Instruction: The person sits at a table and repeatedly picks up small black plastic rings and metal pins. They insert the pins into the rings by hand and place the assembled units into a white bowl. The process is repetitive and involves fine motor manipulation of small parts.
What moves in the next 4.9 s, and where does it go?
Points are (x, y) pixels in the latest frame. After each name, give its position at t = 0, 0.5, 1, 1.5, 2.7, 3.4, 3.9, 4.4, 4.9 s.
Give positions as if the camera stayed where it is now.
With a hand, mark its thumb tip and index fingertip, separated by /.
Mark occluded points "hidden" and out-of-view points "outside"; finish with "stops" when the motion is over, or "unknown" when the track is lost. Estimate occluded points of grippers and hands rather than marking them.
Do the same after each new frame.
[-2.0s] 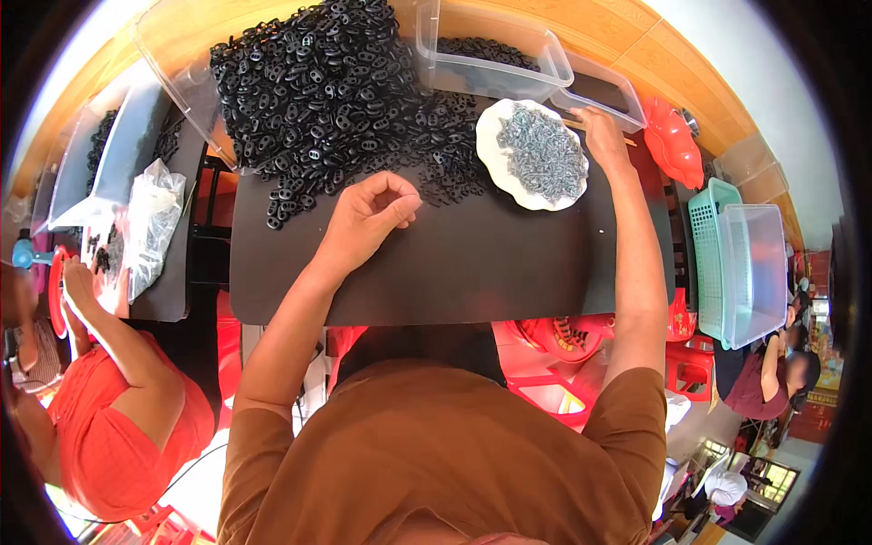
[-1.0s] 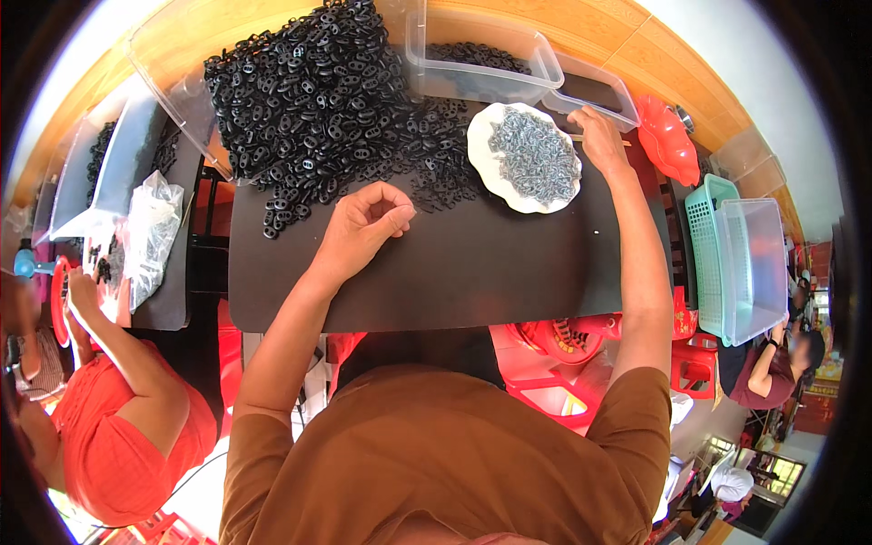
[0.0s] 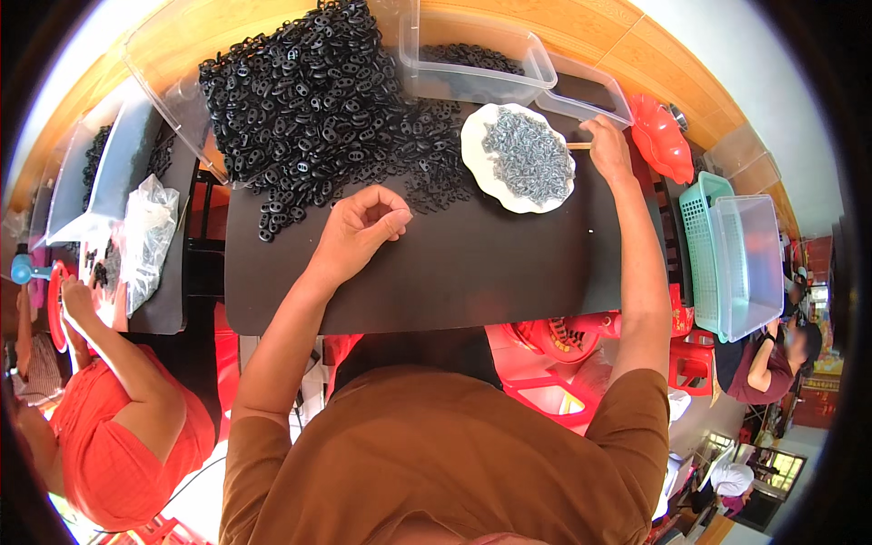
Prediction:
left hand: (406, 213)/(404, 217) (406, 215)/(404, 218) (408, 215)/(404, 219) (408, 218)/(404, 222) (399, 197)/(401, 202) (396, 189)/(400, 187) (393, 189)/(393, 177) stops
right hand: (598, 134)/(583, 122) (596, 138)/(584, 121) (592, 135)/(584, 123) (589, 126)/(596, 125) (442, 187)/(434, 172) (409, 189)/(402, 184) (408, 188)/(411, 184) (403, 189)/(406, 185) (400, 184)/(404, 183)

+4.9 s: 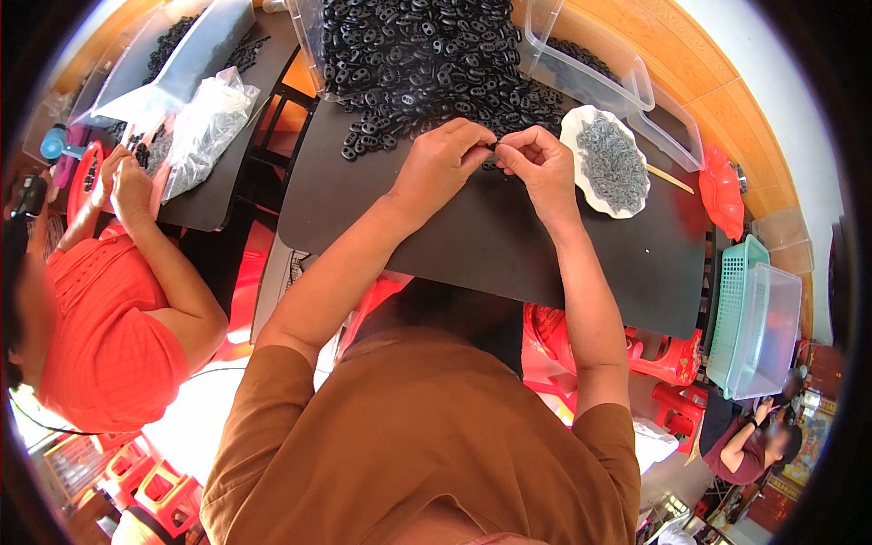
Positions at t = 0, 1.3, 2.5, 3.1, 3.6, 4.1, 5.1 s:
left hand: (488, 151)/(491, 140) (494, 151)/(494, 147) (495, 154)/(493, 154) (495, 140)/(495, 137) (490, 157)/(490, 154) (492, 164)/(492, 158) (493, 163)/(493, 162)

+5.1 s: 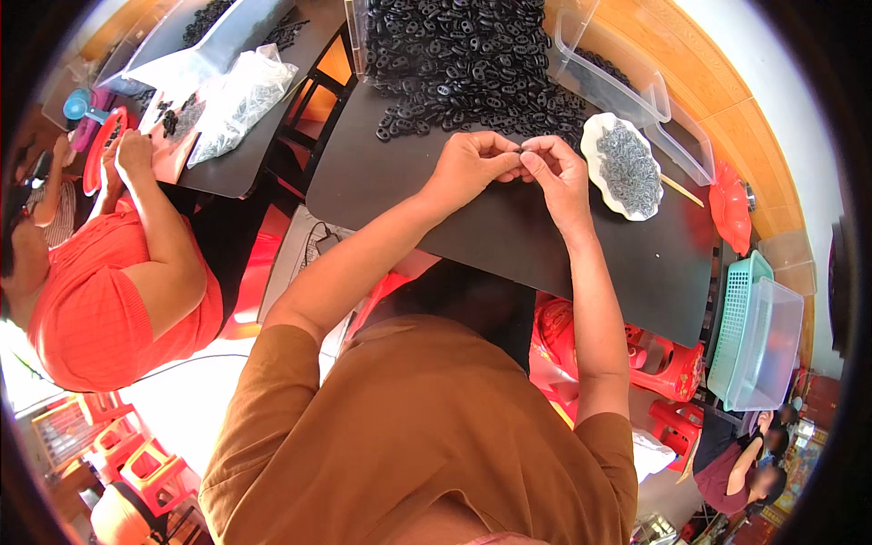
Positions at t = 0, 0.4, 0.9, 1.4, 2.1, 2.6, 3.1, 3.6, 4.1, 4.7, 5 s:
small black plastic insert: (520, 150) (503, 165) (505, 163) (502, 166) (493, 174) (493, 175) hidden hidden hidden hidden hidden
black oval plastic ring: hidden hidden hidden (459, 165) (493, 159) (496, 166) (496, 175) (498, 174) (496, 178) stops
left hand: (518, 157)/(518, 157) (400, 116)/(401, 97) (417, 112)/(422, 98) (450, 164)/(454, 155) (484, 162)/(487, 155) (487, 169)/(490, 160) (486, 174)/(494, 166) (486, 175)/(489, 168) (487, 178)/(492, 171) stops
right hand: (526, 151)/(523, 151) (506, 165)/(508, 163) (509, 164)/(508, 159) (506, 165)/(505, 161) (498, 174)/(502, 159) (495, 176)/(502, 160) (501, 183)/(504, 166) (500, 182)/(505, 168) (500, 184)/(505, 175) (506, 183)/(510, 182) (505, 183)/(511, 185)

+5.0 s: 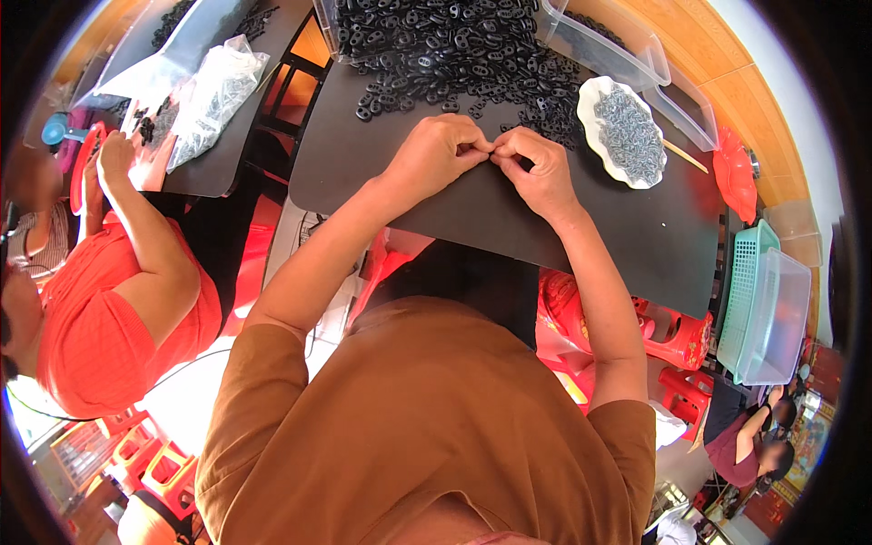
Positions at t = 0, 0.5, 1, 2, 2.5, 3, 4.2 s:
black oval plastic ring: (490, 154) (493, 144) (633, 30) hidden hidden hidden hidden
left hand: (482, 153)/(485, 146) (479, 137)/(485, 131) (482, 152)/(489, 145) (508, 133)/(508, 125) (513, 117)/(519, 107) (518, 112)/(521, 104) unknown
right hand: (500, 154)/(505, 156) (502, 150)/(501, 140) (642, 38)/(640, 29) (603, 128)/(603, 125) (606, 124)/(606, 124) (607, 124)/(607, 116) (605, 125)/(607, 125)

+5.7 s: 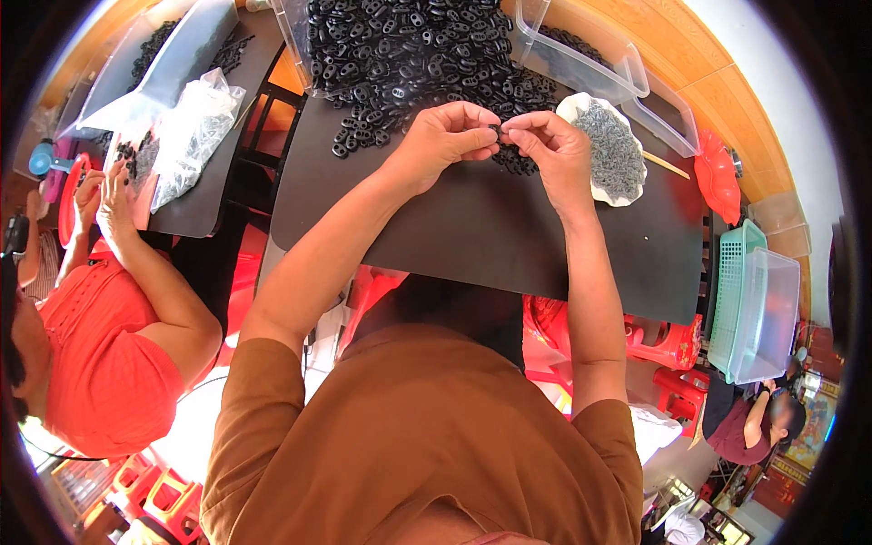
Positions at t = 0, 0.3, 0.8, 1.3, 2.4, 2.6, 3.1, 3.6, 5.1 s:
small black plastic insert: (497, 132) (498, 132) (500, 133) (498, 132) (501, 134) (502, 133) (500, 136) (501, 133) (484, 162)
right hand: (512, 131)/(510, 126) (510, 134)/(510, 128) (509, 130)/(511, 128) (504, 133)/(507, 132) (509, 133)/(510, 129) (511, 132)/(514, 125) (505, 139)/(508, 136) (509, 137)/(507, 127) (487, 162)/(490, 161)

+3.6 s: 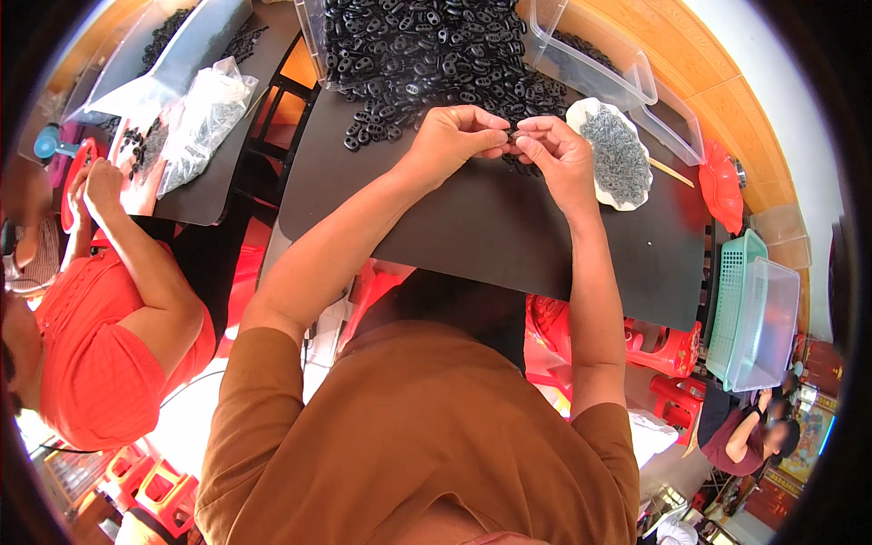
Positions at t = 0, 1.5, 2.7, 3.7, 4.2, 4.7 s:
small black plastic insert: (512, 134) (494, 162) (492, 161) (478, 163) hidden hidden
black oval plastic ring: hidden hidden (439, 136) (479, 149) (478, 159) (478, 167)
left hand: (504, 136)/(504, 130) (402, 142)/(409, 128) (435, 142)/(437, 126) (469, 155)/(473, 142) (469, 161)/(471, 152) (467, 169)/(471, 159)
right hand: (520, 138)/(518, 128) (497, 162)/(500, 161) (500, 164)/(497, 155) (484, 165)/(492, 145) (482, 169)/(488, 153) (482, 175)/(486, 161)

